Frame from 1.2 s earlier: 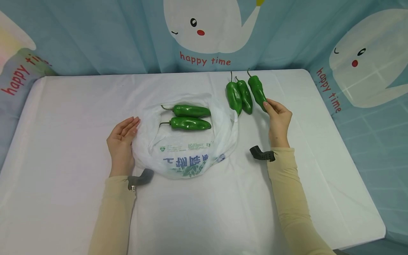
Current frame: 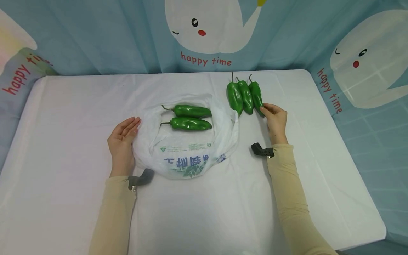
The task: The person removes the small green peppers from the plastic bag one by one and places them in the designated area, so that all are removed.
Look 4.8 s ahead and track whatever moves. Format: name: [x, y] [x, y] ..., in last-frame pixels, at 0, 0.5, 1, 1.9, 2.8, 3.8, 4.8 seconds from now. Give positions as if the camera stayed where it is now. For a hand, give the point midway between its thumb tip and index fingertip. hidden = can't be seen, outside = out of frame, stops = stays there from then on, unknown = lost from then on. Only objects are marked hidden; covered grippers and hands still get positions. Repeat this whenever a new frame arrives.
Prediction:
right hand: [259, 105] [261, 104] [260, 104] [259, 103] [260, 103] [251, 100] [223, 107]

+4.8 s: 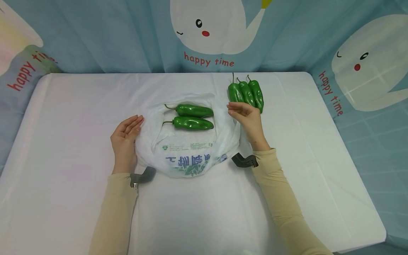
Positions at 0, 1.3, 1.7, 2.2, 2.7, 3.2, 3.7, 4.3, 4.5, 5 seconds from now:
right hand: [226, 107] [201, 119] [199, 121] [199, 122] [196, 127] [195, 130] [195, 130] [196, 129] [196, 127] [199, 125]

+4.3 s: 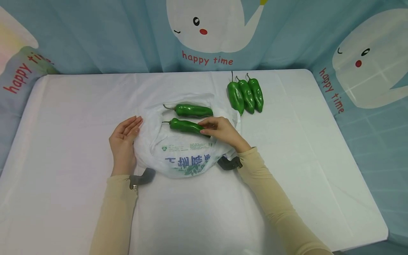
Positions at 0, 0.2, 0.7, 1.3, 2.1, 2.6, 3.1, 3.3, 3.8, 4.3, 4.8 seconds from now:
green pepper: [189, 127] [189, 126] [192, 125] [199, 120] [206, 113] [211, 109] [214, 106] [217, 105] [222, 101] [230, 97] [242, 93]
right hand: [195, 129] [195, 127] [198, 126] [207, 121] [215, 115] [221, 111] [224, 109] [227, 108] [232, 105] [239, 101] [250, 97]

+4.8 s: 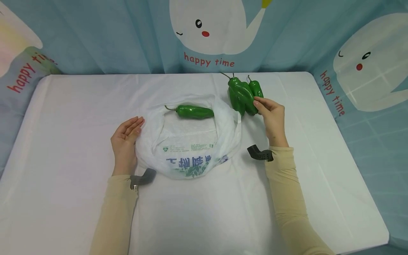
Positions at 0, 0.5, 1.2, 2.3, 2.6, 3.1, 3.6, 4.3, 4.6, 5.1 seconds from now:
green pepper: [243, 94] [261, 89] [270, 93] [269, 96] [270, 95] [267, 95] [266, 94] stops
right hand: [252, 98] [268, 96] [275, 100] [272, 101] [270, 101] [269, 101] [267, 101] [268, 101] [269, 101] [270, 98]

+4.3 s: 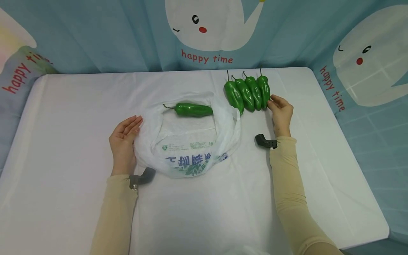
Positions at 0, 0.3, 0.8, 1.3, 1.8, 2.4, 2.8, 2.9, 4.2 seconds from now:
right hand: [267, 98] [268, 97] [269, 94] [262, 90] [244, 91] [215, 99] [202, 103] [201, 104] [204, 108]

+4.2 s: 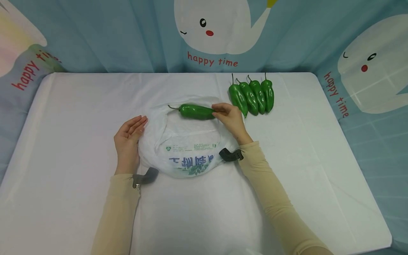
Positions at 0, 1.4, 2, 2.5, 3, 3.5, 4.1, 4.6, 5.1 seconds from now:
green pepper: [198, 112] [191, 122] [192, 124] [192, 124] [195, 118] [201, 110] [207, 104] [211, 100] [218, 97]
right hand: [209, 110] [195, 126] [198, 126] [199, 125] [204, 119] [208, 113] [215, 108] [219, 105] [226, 101]

